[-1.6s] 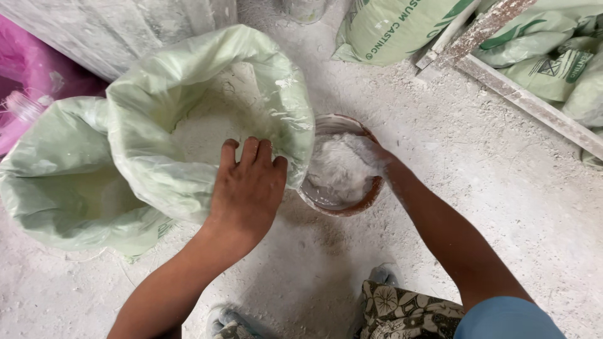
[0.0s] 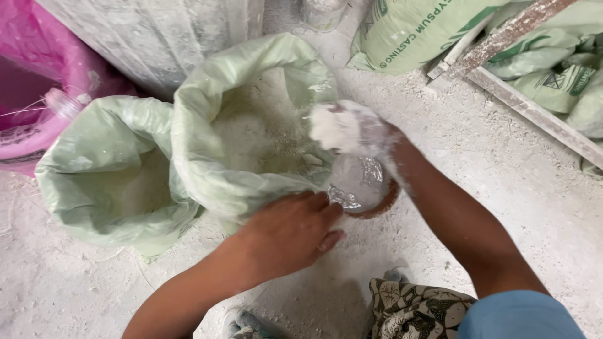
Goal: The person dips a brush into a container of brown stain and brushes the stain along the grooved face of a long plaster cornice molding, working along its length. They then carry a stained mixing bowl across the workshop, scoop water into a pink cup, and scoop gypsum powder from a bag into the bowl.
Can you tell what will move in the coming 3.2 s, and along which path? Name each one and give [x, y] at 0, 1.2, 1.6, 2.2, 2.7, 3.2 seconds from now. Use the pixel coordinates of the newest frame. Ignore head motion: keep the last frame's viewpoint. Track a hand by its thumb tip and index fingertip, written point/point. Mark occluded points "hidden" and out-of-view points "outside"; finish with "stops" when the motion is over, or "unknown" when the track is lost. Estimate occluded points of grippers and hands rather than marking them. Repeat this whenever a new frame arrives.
left hand: [330, 232]/[327, 211] [309, 217]/[289, 216] [307, 220]/[301, 203] [334, 227]/[325, 222] [337, 205]/[321, 205] [340, 188]/[337, 194]
right hand: [317, 122]/[309, 132] [214, 150]/[219, 142] [263, 116]/[248, 130] [353, 149]/[352, 151] [353, 168]/[349, 158] [377, 130]/[372, 122]

